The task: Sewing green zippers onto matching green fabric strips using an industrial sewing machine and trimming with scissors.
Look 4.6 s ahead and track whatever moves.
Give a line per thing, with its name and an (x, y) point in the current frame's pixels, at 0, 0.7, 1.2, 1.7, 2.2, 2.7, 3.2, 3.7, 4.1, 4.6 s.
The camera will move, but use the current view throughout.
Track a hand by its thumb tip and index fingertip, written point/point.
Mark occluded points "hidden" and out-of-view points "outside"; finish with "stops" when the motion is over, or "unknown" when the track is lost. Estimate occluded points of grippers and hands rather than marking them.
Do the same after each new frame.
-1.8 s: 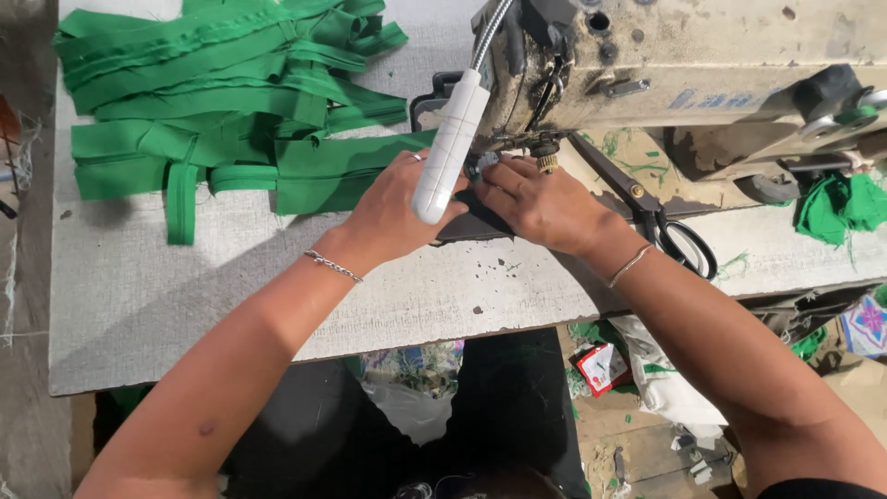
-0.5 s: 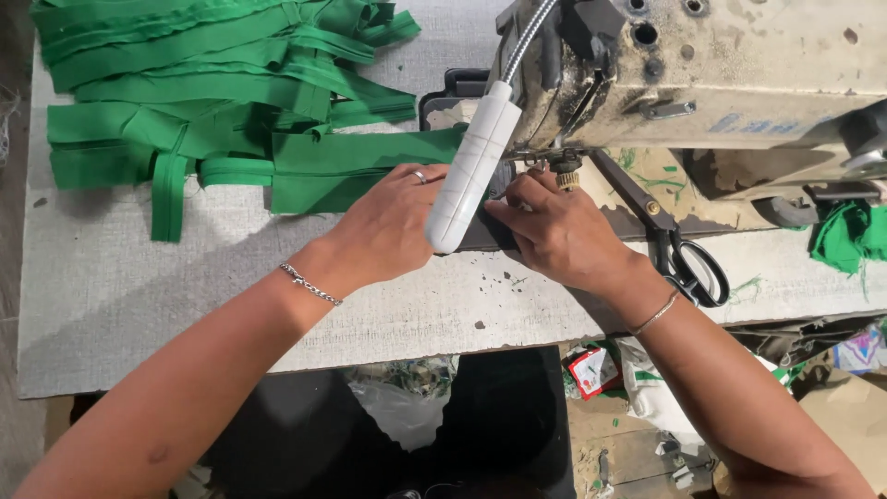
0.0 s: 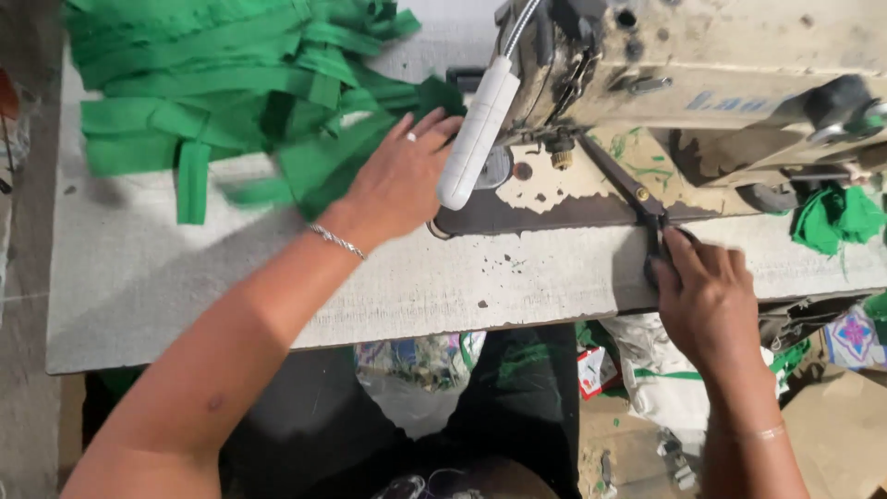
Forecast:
green fabric strip with zipper: (340, 157) (256, 325) (234, 340) (283, 299) (283, 296) (281, 296) (325, 309) (370, 295) (351, 300) (339, 309)
large black scissors: (647, 205) (493, 354) (473, 338) (517, 385) (505, 351) (572, 316) (659, 193) (665, 207) stops
left hand: (454, 176)/(474, 139) (365, 337)/(337, 291) (383, 332)/(354, 272) (409, 363)/(417, 331) (390, 346)/(398, 352) (389, 356)/(400, 348) (447, 379)/(453, 298) (362, 317)/(373, 268) (284, 315)/(291, 260) (117, 347)/(101, 325)
right hand: (661, 257)/(672, 224) (533, 430)/(515, 359) (486, 398)/(489, 339) (555, 448)/(529, 374) (547, 415)/(523, 343) (604, 376)/(586, 316) (611, 259)/(621, 231) (454, 313)/(452, 260) (466, 322)/(463, 256) (435, 370)/(441, 302)

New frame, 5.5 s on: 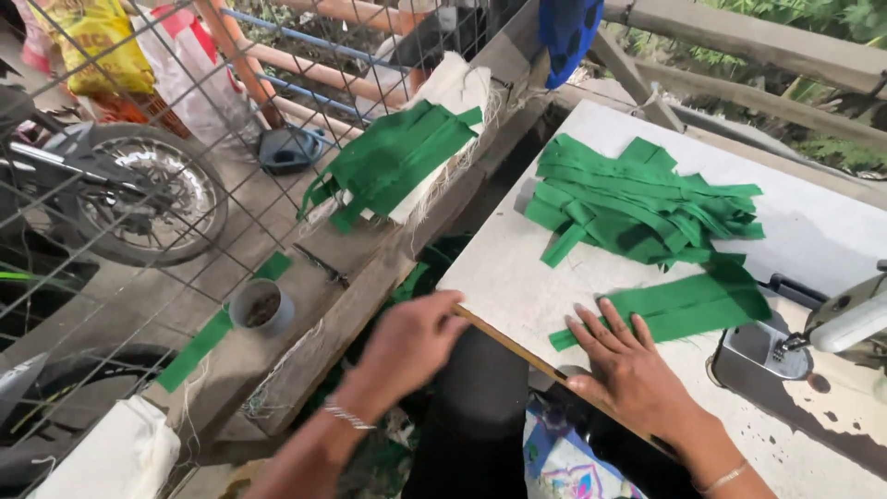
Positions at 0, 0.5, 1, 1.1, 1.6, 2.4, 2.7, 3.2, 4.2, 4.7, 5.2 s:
green fabric strip with zipper: (676, 308) (689, 337) (689, 338) (691, 340) (692, 341) (701, 358) (701, 365) (703, 373) stops
small metal zipper slider: hidden hidden hidden hidden hidden hidden (612, 466) (621, 471) (634, 493) (607, 478) (611, 485)
left hand: (463, 324)/(464, 302) (253, 310)/(258, 305) (231, 315)/(259, 324) (241, 308)/(261, 319) (244, 295)/(253, 300) (586, 440)/(592, 447) (618, 469)/(624, 473) (630, 474)/(620, 487) (632, 498)/outside (605, 475)/(618, 477) (602, 486)/(617, 469)
right hand: (565, 383)/(565, 319) (578, 410)/(576, 352) (590, 409)/(583, 362) (590, 408)/(583, 362) (593, 408)/(583, 371) (628, 433)/(635, 417) (636, 465)/(635, 444) (632, 477)/(633, 447) (637, 475)/(643, 487) (637, 474)/(636, 466) (627, 474)/(620, 459)

